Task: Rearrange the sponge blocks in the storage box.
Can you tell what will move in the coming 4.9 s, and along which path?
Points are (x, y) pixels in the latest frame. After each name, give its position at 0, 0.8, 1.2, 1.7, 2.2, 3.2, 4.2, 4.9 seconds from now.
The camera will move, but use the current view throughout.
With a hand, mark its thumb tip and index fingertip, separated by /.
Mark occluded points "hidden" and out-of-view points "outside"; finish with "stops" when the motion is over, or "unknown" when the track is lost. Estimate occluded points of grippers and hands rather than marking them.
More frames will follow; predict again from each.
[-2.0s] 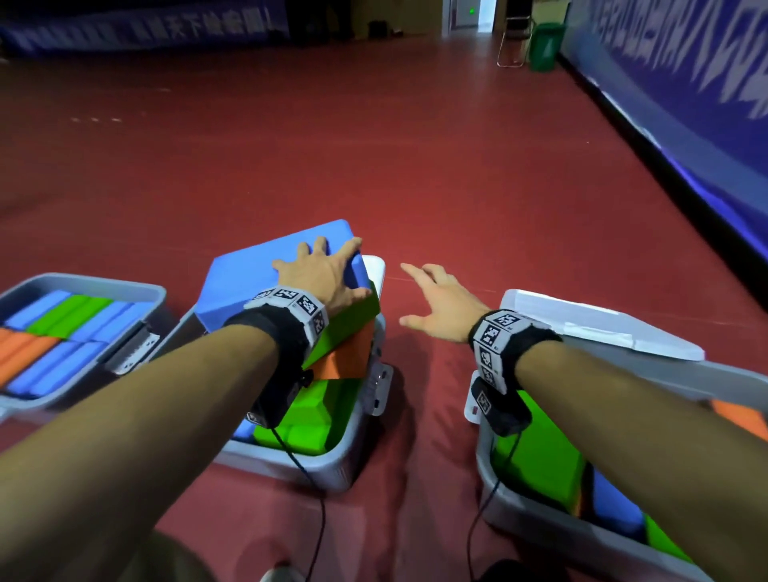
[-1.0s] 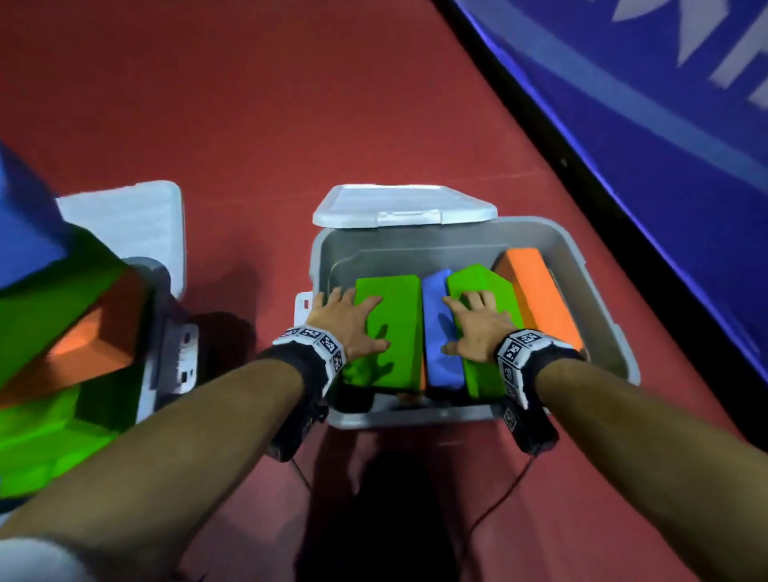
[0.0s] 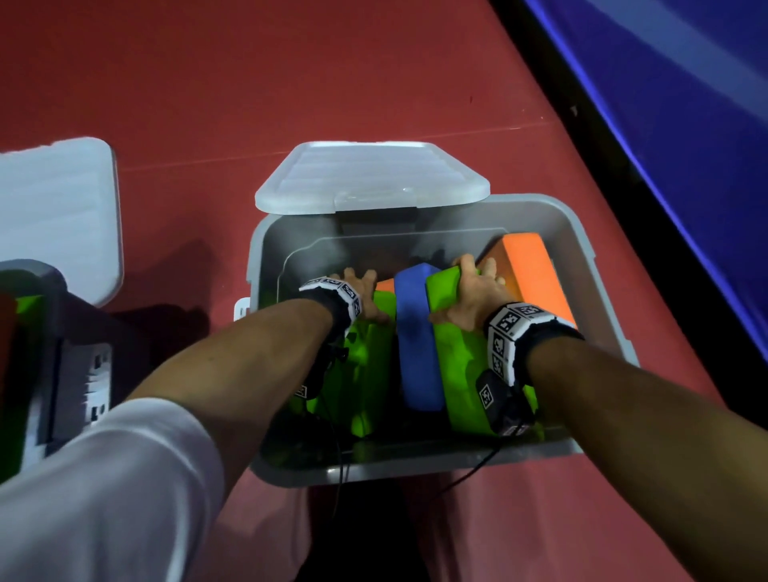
green sponge block: (362, 360) (338, 388) (344, 390) (310, 402) (311, 395) stops
green sponge block: (464, 348) (464, 436) (443, 417) (312, 388) (205, 337) (252, 299) (266, 289) (286, 289)
left hand: (388, 323)/(366, 284) (347, 379)/(349, 326) (369, 375)/(356, 335) (336, 380)/(329, 318) (322, 383)/(294, 313) (318, 360)/(281, 271) (295, 301)/(293, 259) (306, 310)/(304, 272)
right hand: (427, 320)/(457, 269) (445, 326)/(483, 263) (421, 295)/(473, 279) (384, 286)/(440, 231) (297, 276)/(364, 206) (308, 282)/(320, 249) (306, 294)/(319, 259) (322, 306)/(331, 272)

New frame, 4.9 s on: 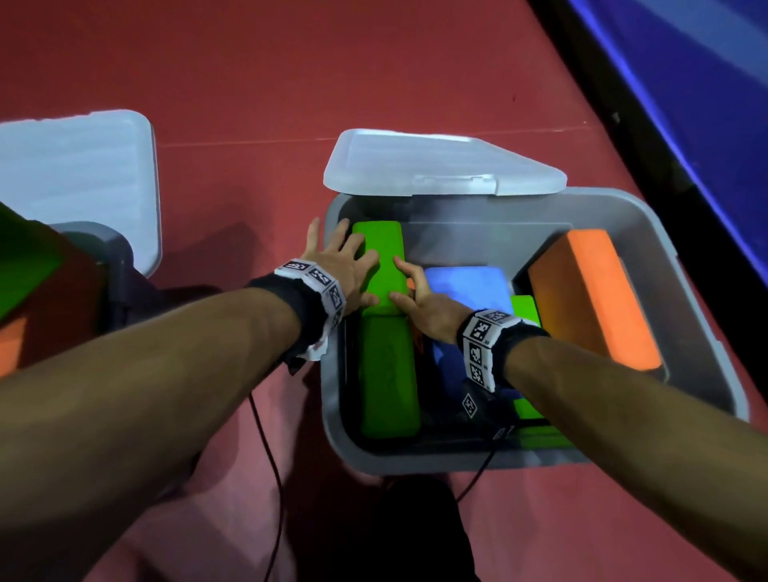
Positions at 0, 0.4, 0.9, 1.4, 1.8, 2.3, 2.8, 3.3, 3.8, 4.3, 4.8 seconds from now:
blue sponge block: (468, 326) (468, 326) (472, 337) (487, 351) (479, 333) (460, 335) (446, 326) (491, 386) (472, 368) (455, 377) (456, 373)
orange sponge block: (415, 324) (415, 324) (415, 324) (415, 324) (415, 324) (415, 324) (479, 330) (496, 328) (511, 339) (497, 277) (473, 281)
left hand: (378, 294)/(373, 255) (382, 295)/(374, 253) (419, 339)/(418, 259) (421, 340)/(416, 261) (439, 332)/(422, 243) (476, 311)/(448, 279) (450, 299)/(438, 277) (516, 344)/(473, 316) (494, 318)/(480, 299) (459, 325)/(456, 309) (419, 348)/(411, 259)
right hand: (391, 291)/(398, 258) (398, 293)/(402, 260) (461, 309)/(467, 254) (493, 310)/(507, 268) (477, 339)/(511, 264) (495, 303)/(492, 280) (465, 310)/(445, 264) (478, 314)/(487, 282) (474, 306)/(490, 265) (485, 262)/(537, 242) (451, 276)/(474, 281)

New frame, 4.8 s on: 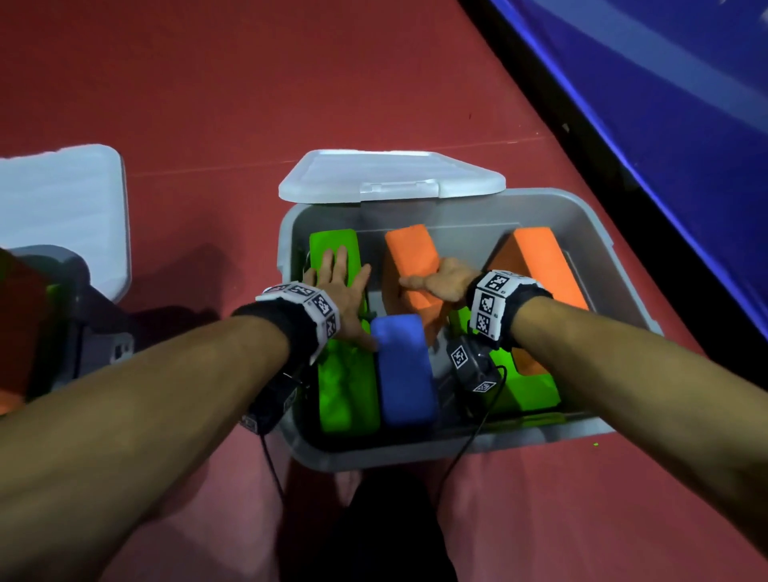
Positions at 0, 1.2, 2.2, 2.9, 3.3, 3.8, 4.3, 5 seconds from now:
orange sponge block: (415, 276) (397, 269) (387, 270) (398, 261) stops
orange sponge block: (542, 278) (542, 278) (542, 278) (535, 294) (533, 297) (494, 303) (461, 329) (444, 277)
left hand: (376, 347)/(366, 263) (372, 352)/(363, 260) (363, 353)/(377, 274) (418, 356)/(415, 276) (406, 355)/(417, 276) stops
right hand: (403, 276)/(429, 281) (399, 285)/(406, 298) (392, 292)/(399, 324) (512, 306)/(525, 273) (533, 321)/(565, 280) (489, 273)/(507, 263) (461, 298)/(456, 276) (436, 283)/(442, 283)

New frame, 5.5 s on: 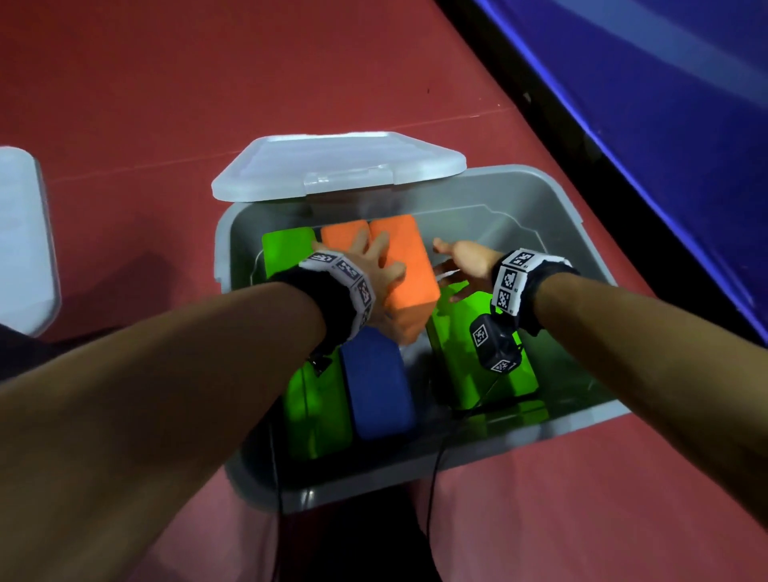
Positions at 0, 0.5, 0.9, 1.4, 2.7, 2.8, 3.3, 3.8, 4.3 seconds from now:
green sponge block: (482, 348) (483, 349) (495, 337) (489, 343) (442, 364) (433, 364) (444, 368) stops
left hand: (402, 338)/(394, 272) (387, 361)/(422, 275) (391, 367)/(411, 273) (392, 379)/(406, 284) (371, 380)/(360, 270) (373, 378)/(363, 269) (369, 360)/(359, 280) (283, 331)/(253, 241) unknown
right hand: (430, 245)/(425, 260) (449, 323)/(431, 288) (469, 323)/(465, 273) (485, 351)/(479, 281) (436, 360)/(410, 265) (425, 360)/(405, 263) (422, 346)/(403, 259) (386, 310)/(377, 233) outside

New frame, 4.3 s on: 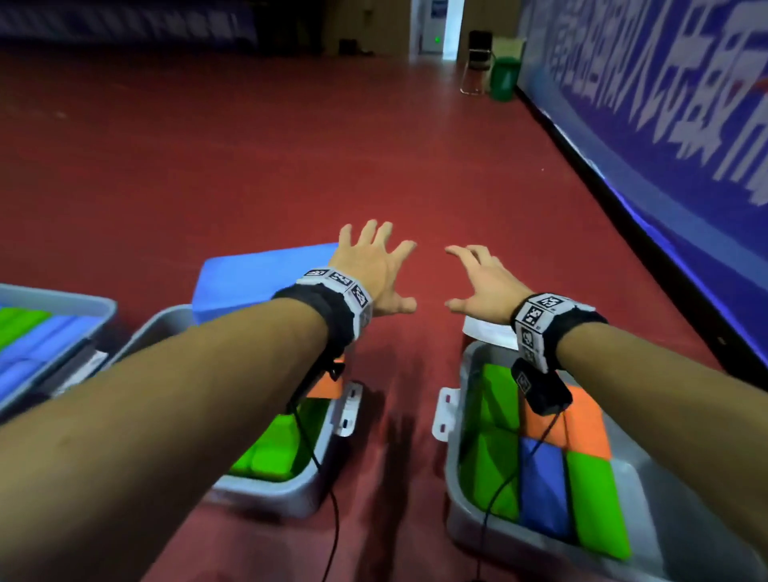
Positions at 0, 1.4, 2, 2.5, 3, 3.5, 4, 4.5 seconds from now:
blue sponge block: (262, 281) (422, 266) (382, 288) (391, 285) (568, 271) outside (683, 511) (649, 524)
green sponge block: (324, 348) (324, 348) (283, 329) (287, 326) (484, 264) (634, 393) (608, 394) (619, 378)
left hand: (418, 302)/(413, 239) (411, 287)/(443, 225) (267, 402)/(271, 330) (273, 382)/(305, 312) (453, 329)/(465, 265) (670, 396)/(665, 354) (658, 405)/(625, 351) (650, 379)/(630, 334)
right hand: (445, 305)/(446, 248) (489, 312)/(490, 245) (400, 332)/(410, 285) (400, 331)/(419, 282) (570, 301)/(617, 259) outside (681, 450)/(703, 455) (642, 483)/(660, 460)

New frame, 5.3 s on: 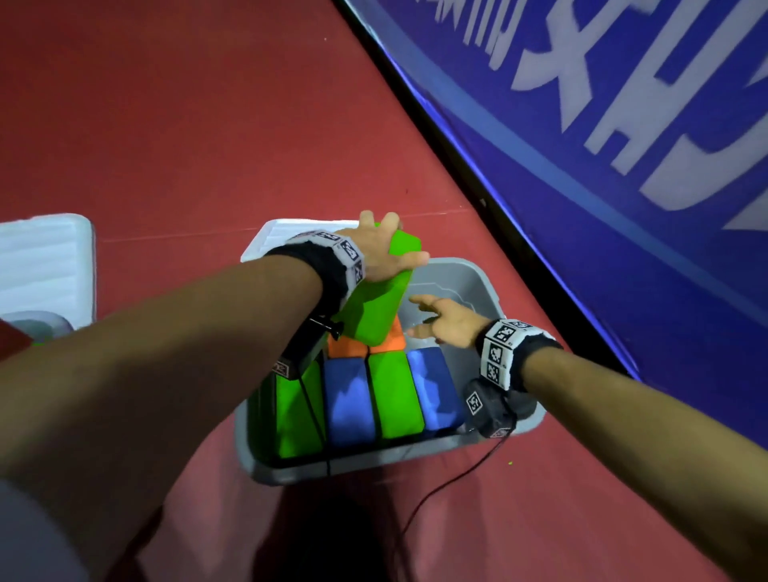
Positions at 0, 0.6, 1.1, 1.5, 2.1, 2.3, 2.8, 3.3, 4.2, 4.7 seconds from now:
blue sponge block: (436, 388) (436, 388) (436, 388) (436, 388) (436, 388) (429, 393) (422, 382) (431, 385) (424, 440) hidden
green sponge block: (382, 286) (432, 286) (444, 283) (415, 294) (406, 312) stops
left hand: (422, 261)/(391, 234) (449, 229)/(421, 222) (414, 327)/(401, 268) (392, 363)/(383, 312) (378, 380)/(375, 321) (377, 380)/(376, 321) (375, 386)/(376, 321) (378, 381)/(371, 324) (135, 345)/(105, 270) outside
right hand: (407, 332)/(410, 295) (438, 292)/(436, 268) (463, 283)/(457, 279) (430, 292)/(430, 288) (411, 323)/(425, 340) (414, 335)/(424, 349) (411, 359)/(411, 341) (409, 360)/(431, 333) (193, 342)/(182, 265) (14, 459)/outside

